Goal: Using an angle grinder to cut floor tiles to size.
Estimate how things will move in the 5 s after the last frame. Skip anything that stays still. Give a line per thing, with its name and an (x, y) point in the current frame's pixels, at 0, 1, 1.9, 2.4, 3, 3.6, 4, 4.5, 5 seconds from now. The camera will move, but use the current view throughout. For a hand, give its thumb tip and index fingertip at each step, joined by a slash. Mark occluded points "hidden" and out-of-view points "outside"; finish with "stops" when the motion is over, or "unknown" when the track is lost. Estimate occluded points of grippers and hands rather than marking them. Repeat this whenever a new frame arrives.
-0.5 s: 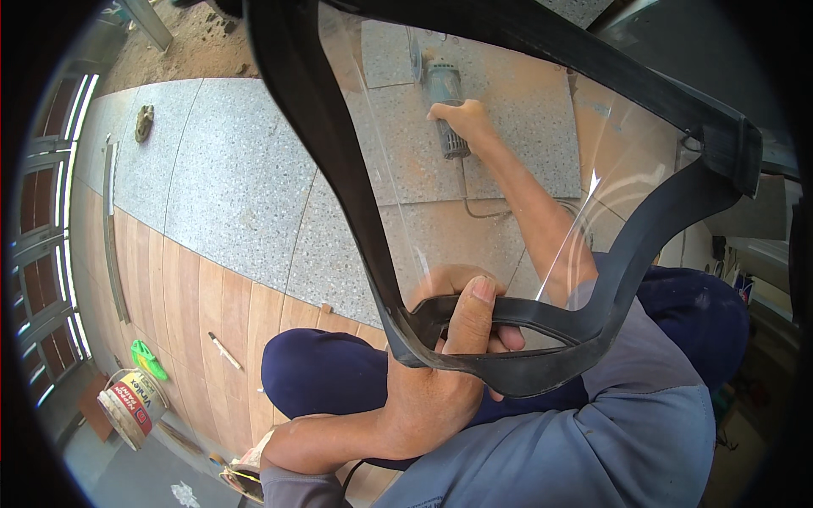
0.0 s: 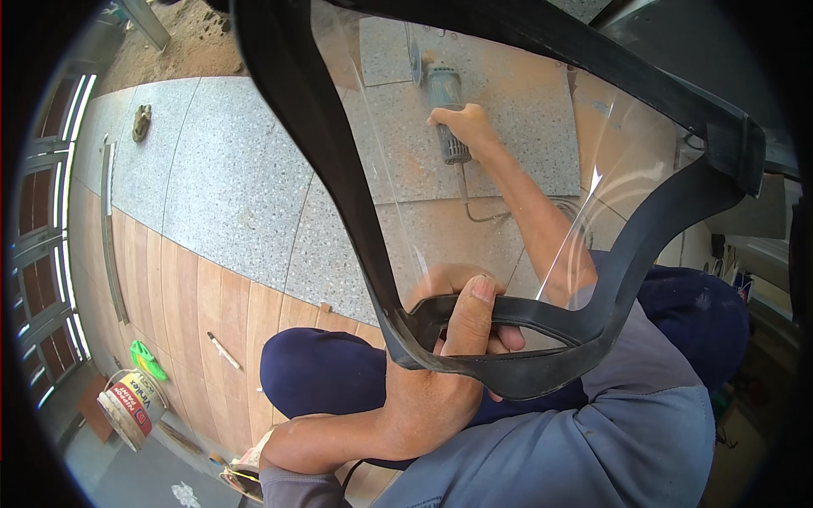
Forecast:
black-framed clear face shield: (495, 178) (487, 163) (479, 127) (479, 124) (470, 125) stops
corded teal angle grinder: (446, 108) (442, 80) (438, 45) (436, 42) (437, 41) (436, 40) (435, 39) (436, 44) (437, 46)
left hand: (484, 276)/(495, 290) (481, 261)/(496, 272) (476, 232)/(491, 250) (476, 229)/(489, 247) (474, 226)/(488, 241) (474, 225)/(487, 241) unknown
right hand: (434, 120)/(444, 126) (427, 87)/(439, 96) (417, 38)/(430, 41) (416, 33)/(429, 33) (417, 35)/(431, 34) (416, 39)/(430, 41) (416, 40)/(428, 33) (418, 38)/(427, 21) (416, 44)/(430, 44)

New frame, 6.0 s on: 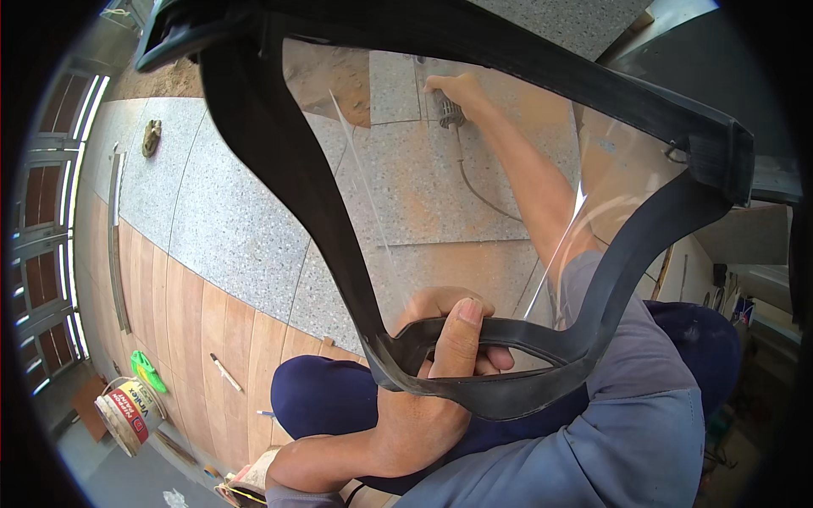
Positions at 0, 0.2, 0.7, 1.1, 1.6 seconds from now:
black-framed clear face shield: (470, 199) (472, 201) (477, 206) (480, 216) (482, 231)
corded teal angle grinder: (446, 88) (446, 91) (444, 96) (444, 101) (444, 111)
left hand: (470, 299)/(486, 310) (473, 302)/(487, 313) (478, 307)/(491, 317) (479, 317)/(490, 325) (479, 332)/(491, 339)
right hand: (424, 83)/(437, 88) (425, 86)/(439, 91) (428, 93)/(440, 100) (429, 104)/(443, 112) (433, 118)/(443, 124)

